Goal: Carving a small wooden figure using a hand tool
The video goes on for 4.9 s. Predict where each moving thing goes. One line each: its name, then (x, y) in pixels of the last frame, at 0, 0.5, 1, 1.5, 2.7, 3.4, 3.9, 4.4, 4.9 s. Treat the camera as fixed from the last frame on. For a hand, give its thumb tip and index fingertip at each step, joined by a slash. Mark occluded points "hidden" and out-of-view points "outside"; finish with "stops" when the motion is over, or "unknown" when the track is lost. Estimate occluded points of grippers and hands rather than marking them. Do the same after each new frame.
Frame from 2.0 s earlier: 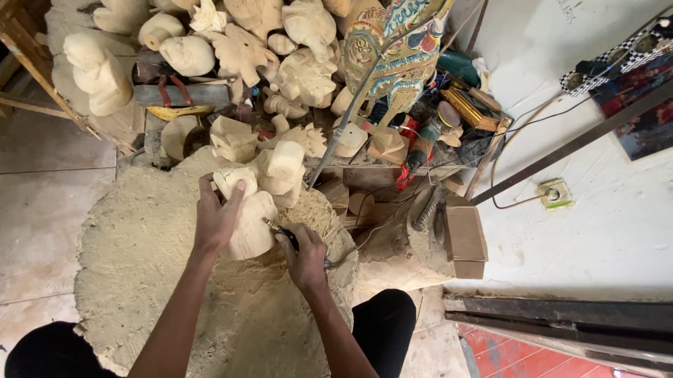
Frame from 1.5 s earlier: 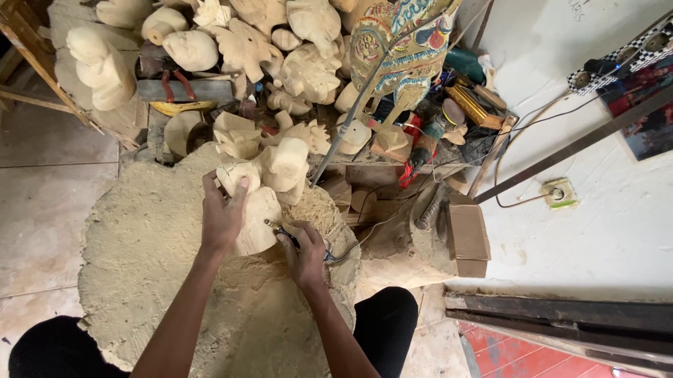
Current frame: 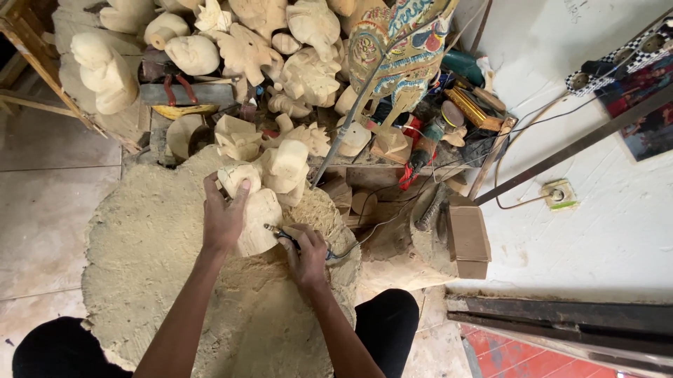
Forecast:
pale wooden figure with flat base: (250, 209) (252, 207) (249, 208) (247, 206) (248, 209) (249, 215) (251, 230) (259, 227) (255, 218)
black corded rotary carving tool: (288, 238) (292, 234) (297, 236) (293, 240) (301, 233) (308, 232) (306, 226) (299, 232) (312, 229)
left hand: (248, 180)/(225, 172) (248, 178)/(225, 170) (242, 176)/(222, 171) (237, 177)/(218, 174) (240, 196)/(211, 183) (248, 206)/(232, 195) (229, 231)/(220, 206) (266, 264)/(241, 196) (266, 256)/(230, 195)
right hand: (278, 236)/(281, 228) (281, 233)/(283, 226) (286, 233)/(289, 227) (279, 238)/(283, 231) (287, 231)/(293, 218) (296, 228)/(298, 222) (295, 222)/(295, 220) (290, 230)/(288, 227) (303, 224)/(303, 220)

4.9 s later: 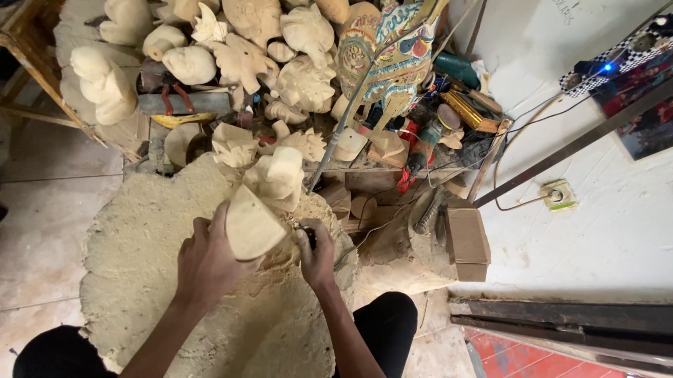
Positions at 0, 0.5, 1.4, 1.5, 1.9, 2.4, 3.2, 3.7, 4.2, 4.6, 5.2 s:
pale wooden figure with flat base: (250, 226) (251, 213) (258, 213) (258, 214) (258, 213) (256, 213) (255, 213) (257, 213) (256, 213) (254, 214) (249, 213)
black corded rotary carving tool: (308, 235) (296, 230) (298, 224) (297, 225) (297, 225) (297, 223) (295, 226) (299, 222) (295, 229) stops
left hand: (262, 263)/(225, 203) (271, 242)/(221, 194) (269, 238)/(248, 181) (269, 238)/(248, 182) (267, 238)/(246, 182) (265, 238)/(243, 181) (265, 238)/(243, 181) (267, 237)/(242, 180) (266, 237)/(235, 181) (264, 236)/(231, 184) (267, 237)/(224, 178)
right hand: (299, 230)/(298, 226) (286, 225)/(289, 220) (290, 224)/(292, 219) (288, 221)/(291, 215) (289, 220)/(291, 215) (289, 219)/(291, 214) (286, 223)/(288, 218) (290, 218)/(293, 212) (284, 223)/(288, 218) (286, 217)/(290, 214) (281, 218)/(286, 214)

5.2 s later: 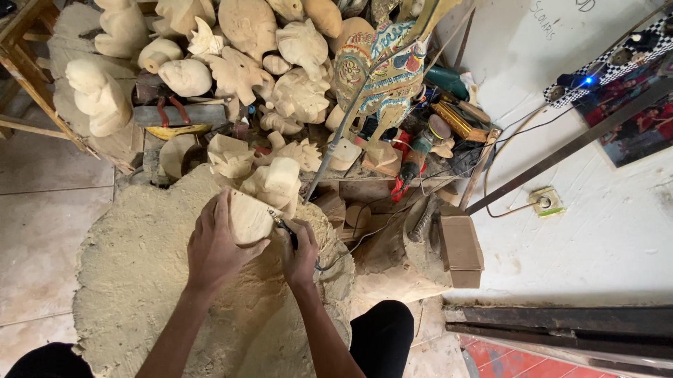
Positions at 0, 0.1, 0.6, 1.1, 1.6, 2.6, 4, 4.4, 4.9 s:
pale wooden figure with flat base: (248, 220) (248, 227) (259, 226) stops
left hand: (266, 244)/(225, 186) (266, 239)/(231, 187) (279, 249)/(247, 189) (271, 244)/(247, 191) (267, 244)/(251, 191) (267, 243)/(249, 195) stops

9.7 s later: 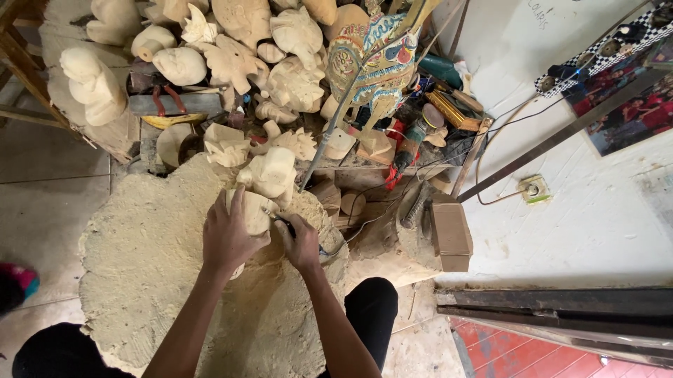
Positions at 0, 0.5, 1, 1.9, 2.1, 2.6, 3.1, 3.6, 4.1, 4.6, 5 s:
left hand: (265, 237)/(242, 186) (265, 237)/(242, 185) (263, 236)/(241, 186) (264, 236)/(242, 186) (264, 236)/(243, 186) (265, 237)/(242, 185) (269, 239)/(243, 183) (265, 238)/(244, 185) (265, 252)/(250, 186) (267, 245)/(246, 186) (262, 251)/(241, 186)
right hand: (277, 220)/(277, 215) (278, 217)/(281, 213) (278, 219)/(281, 215) (277, 225)/(279, 220) (278, 226)/(279, 221) (278, 228)/(279, 222) (281, 214)/(284, 211) (278, 217)/(280, 213) (278, 216)/(281, 213) (269, 233)/(272, 227) (275, 230)/(277, 226)

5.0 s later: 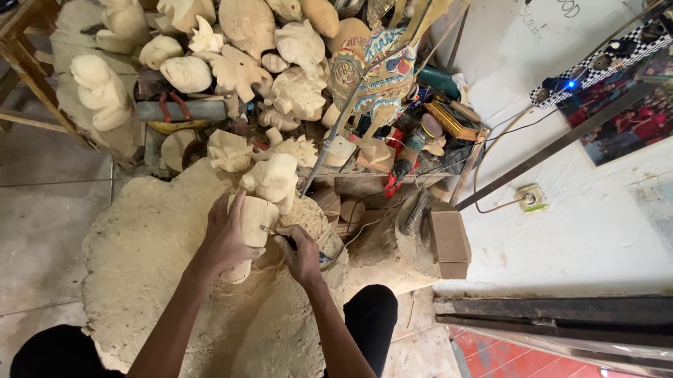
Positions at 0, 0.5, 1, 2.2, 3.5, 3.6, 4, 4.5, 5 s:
black corded rotary carving tool: (288, 240) (289, 242) (292, 240) (291, 246) (294, 226) (293, 231) (293, 230) (291, 228) (292, 235)
right hand: (276, 234)/(278, 230) (276, 235)/(277, 232) (279, 234)/(282, 234) (277, 245)/(279, 242) (282, 217)/(286, 219) (279, 223)/(282, 223) (278, 222)/(283, 222) (279, 221)/(281, 221) (275, 233)/(278, 229)

